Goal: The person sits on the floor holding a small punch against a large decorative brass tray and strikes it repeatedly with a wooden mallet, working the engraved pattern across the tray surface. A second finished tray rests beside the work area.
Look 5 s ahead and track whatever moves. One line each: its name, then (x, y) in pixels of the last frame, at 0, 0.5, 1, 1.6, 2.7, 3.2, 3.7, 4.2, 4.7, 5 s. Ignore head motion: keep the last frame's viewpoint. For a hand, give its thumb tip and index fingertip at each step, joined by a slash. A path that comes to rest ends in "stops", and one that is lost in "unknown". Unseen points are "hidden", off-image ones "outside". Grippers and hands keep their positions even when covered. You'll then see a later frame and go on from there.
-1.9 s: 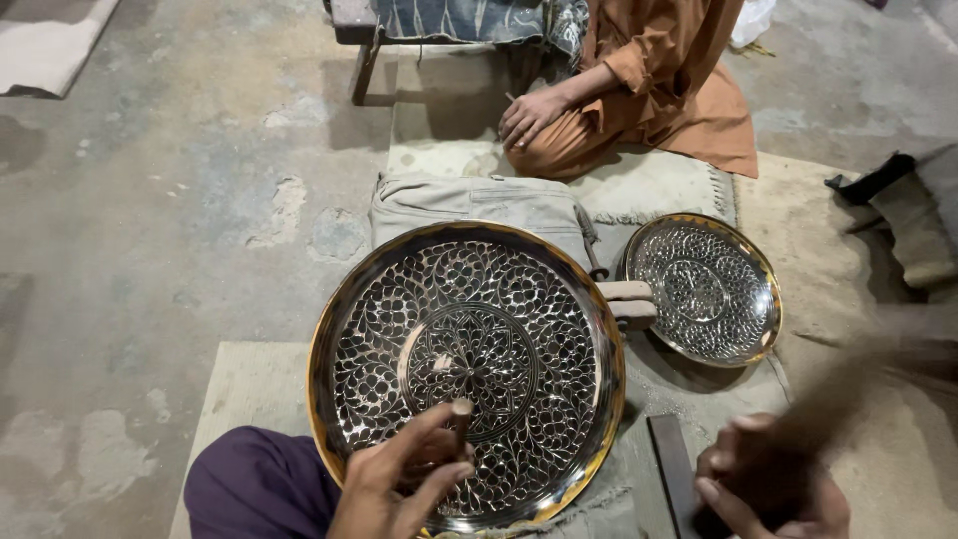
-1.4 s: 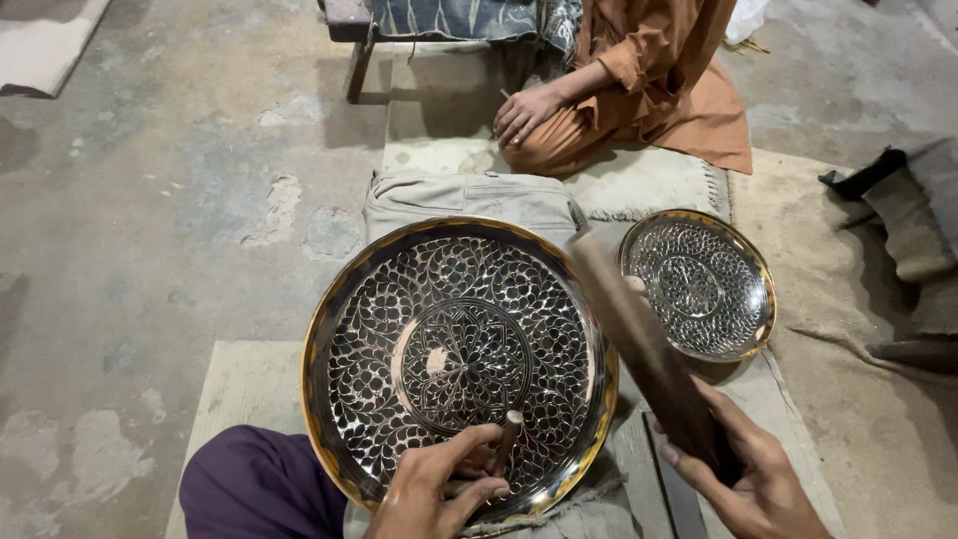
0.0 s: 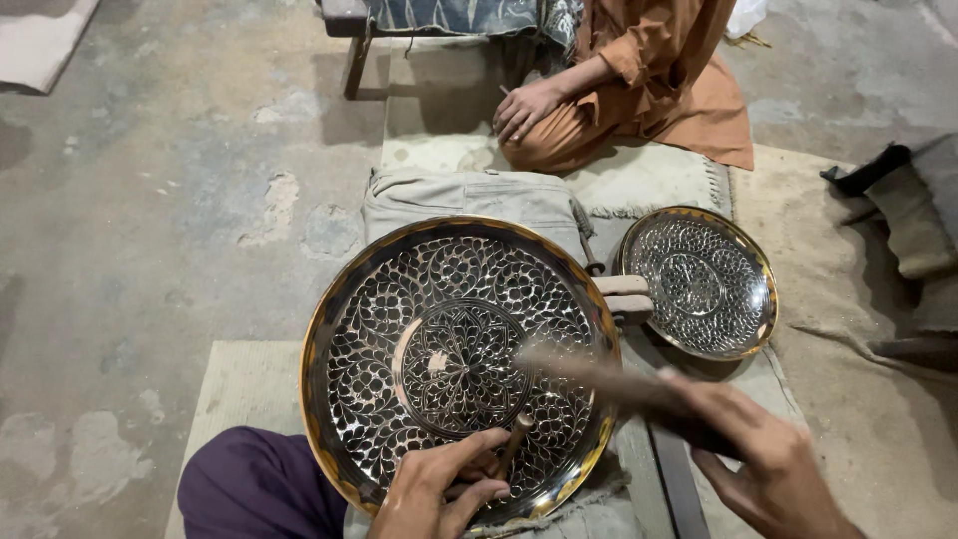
small metal punch: (512, 445) (513, 447) (510, 449) (509, 455) (517, 461) (517, 469) (459, 424) (510, 443) stops
wooden stick mallet: (659, 401) (667, 421) (666, 388) (666, 434) (658, 429) (651, 450) (780, 430) (688, 390) (648, 409) (657, 418)
left hand: (502, 488)/(505, 429) (503, 488)/(505, 431) (501, 492)/(504, 442) (503, 495)/(504, 442) (496, 500)/(507, 449) (496, 500)/(510, 449) (460, 460)/(462, 410) (506, 488)/(502, 433) (506, 489)/(505, 435) (505, 489)/(509, 428)
right hand: (696, 449)/(679, 377) (696, 455)/(663, 384) (696, 452)/(688, 377) (695, 470)/(657, 396) (705, 499)/(684, 418) (705, 510)/(668, 436) (725, 466)/(741, 432) (671, 474)/(697, 397) (697, 470)/(655, 381) (690, 457)/(646, 383)

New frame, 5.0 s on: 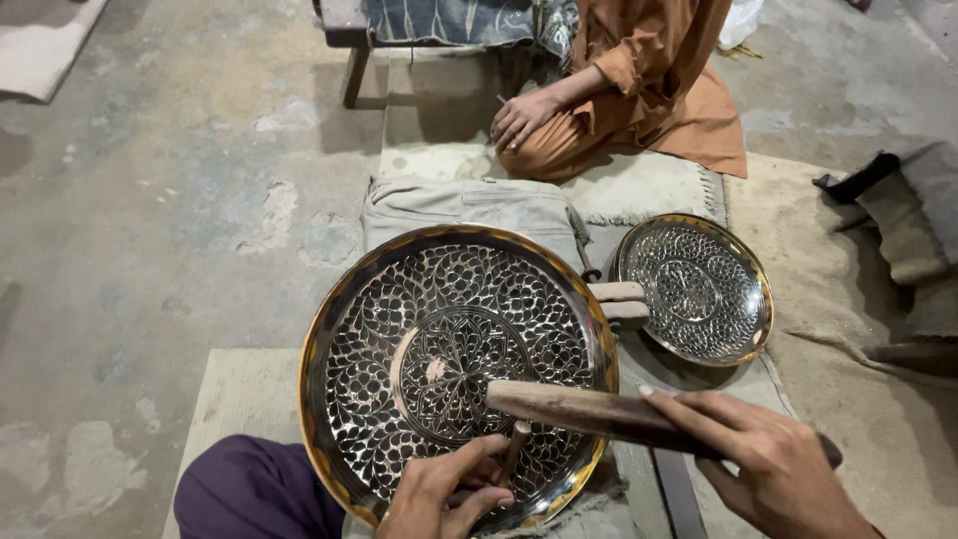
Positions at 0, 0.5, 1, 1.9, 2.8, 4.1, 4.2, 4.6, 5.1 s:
small metal punch: (512, 451) (515, 453) (519, 456) (520, 462) (437, 423) (512, 440) stops
wooden stick mallet: (656, 424) (663, 431) (664, 437) (685, 420) (814, 481) (634, 373) (631, 379) (648, 350) (654, 354)
left hand: (504, 497)/(507, 435) (506, 496)/(508, 442) (506, 502)/(511, 444) (505, 500)/(515, 445) (439, 459)/(436, 412) (516, 482)/(509, 424) stops
right hand: (689, 463)/(645, 389) (703, 466)/(660, 399) (705, 479)/(665, 411) (709, 465)/(709, 396) (630, 499)/(658, 474) (671, 433)/(657, 358) (677, 433)/(649, 353) (697, 423)/(665, 338) (695, 416)/(673, 337)

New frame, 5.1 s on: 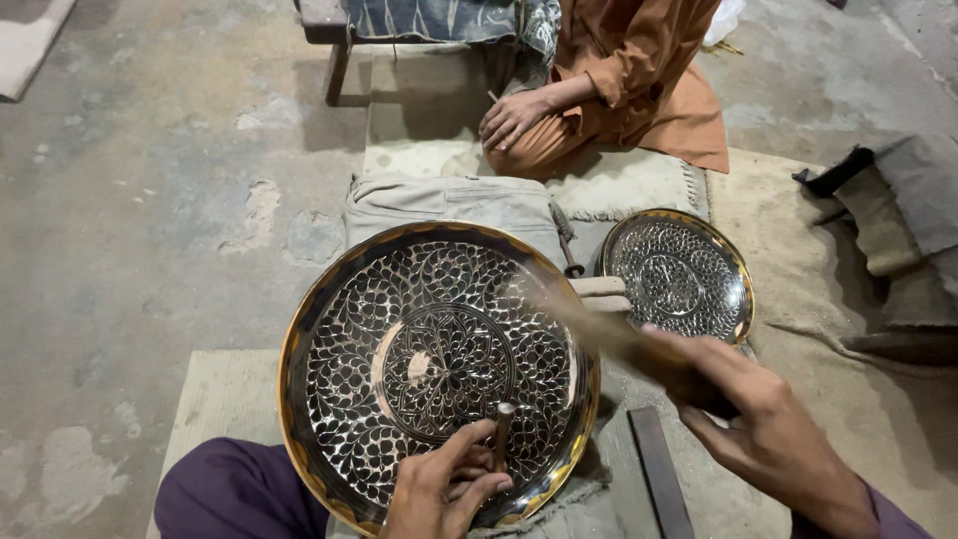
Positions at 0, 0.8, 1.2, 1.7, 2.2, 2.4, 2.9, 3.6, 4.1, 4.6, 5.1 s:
wooden stick mallet: (636, 347) (663, 403) (647, 369) (655, 381) (662, 402) (661, 343) (661, 395) (657, 339) (653, 392) (653, 356) (652, 393)
right hand: (677, 408)/(655, 331) (698, 427)/(658, 356) (695, 415)/(665, 345) (695, 416)/(662, 350) (689, 421)/(649, 360) (693, 405)/(684, 332) (691, 421)/(647, 355) (688, 423)/(668, 350) (680, 423)/(648, 357) (691, 416)/(682, 340) (681, 426)/(648, 355)

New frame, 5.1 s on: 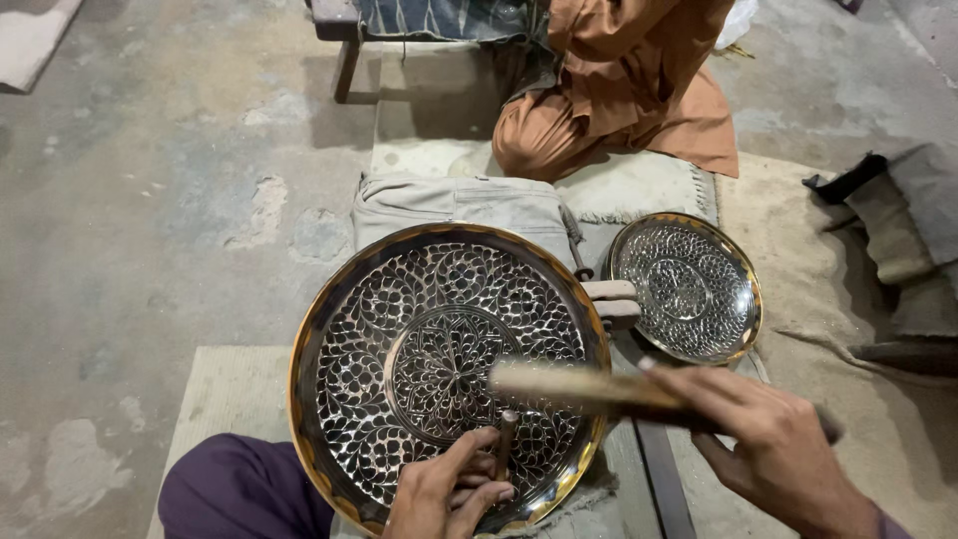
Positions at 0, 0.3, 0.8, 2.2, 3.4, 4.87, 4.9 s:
wooden stick mallet: (659, 398) (664, 400) (652, 411) (657, 369) (657, 407) (663, 338) (646, 364)

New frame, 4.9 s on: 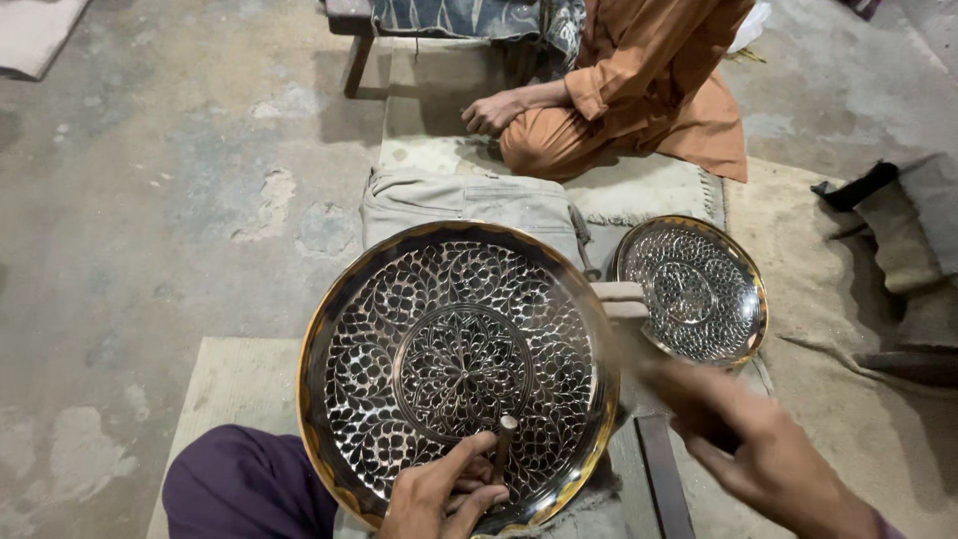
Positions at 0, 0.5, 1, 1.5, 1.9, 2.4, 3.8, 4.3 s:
wooden stick mallet: (651, 367) (662, 364) (670, 374) (672, 396) (653, 433) (647, 442) (664, 428) (656, 427)
right hand: (689, 440)/(657, 372) (683, 453)/(662, 381) (676, 450)/(669, 380) (669, 447)/(669, 384) (680, 467)/(659, 399) (678, 474)/(660, 404) (697, 472)/(671, 391) (688, 452)/(664, 383)

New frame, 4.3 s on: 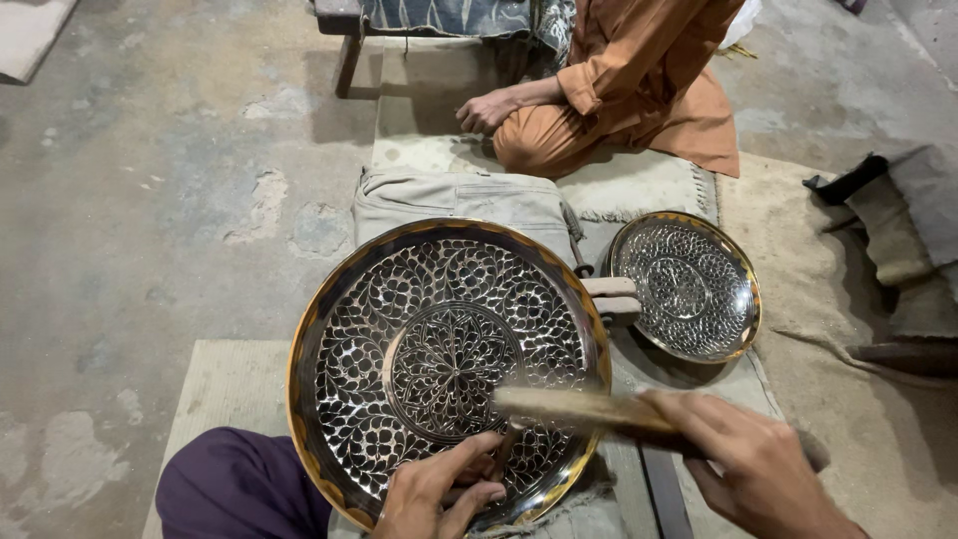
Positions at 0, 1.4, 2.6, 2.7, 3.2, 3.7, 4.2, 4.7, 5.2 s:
wooden stick mallet: (651, 422) (666, 364) (652, 432) (670, 416) (660, 434) (681, 423) (702, 417) (660, 437) (652, 442)
left hand: (495, 487)/(496, 438) (500, 486)/(507, 435) (505, 480)/(515, 427) (505, 482)/(514, 428) stops
right hand: (683, 446)/(659, 378) (663, 460)/(672, 397) (683, 457)/(660, 392) (689, 451)/(679, 384) (691, 461)/(663, 398) (688, 468)/(668, 400) (683, 451)/(699, 385) (693, 467)/(672, 401) (686, 468)/(674, 409)

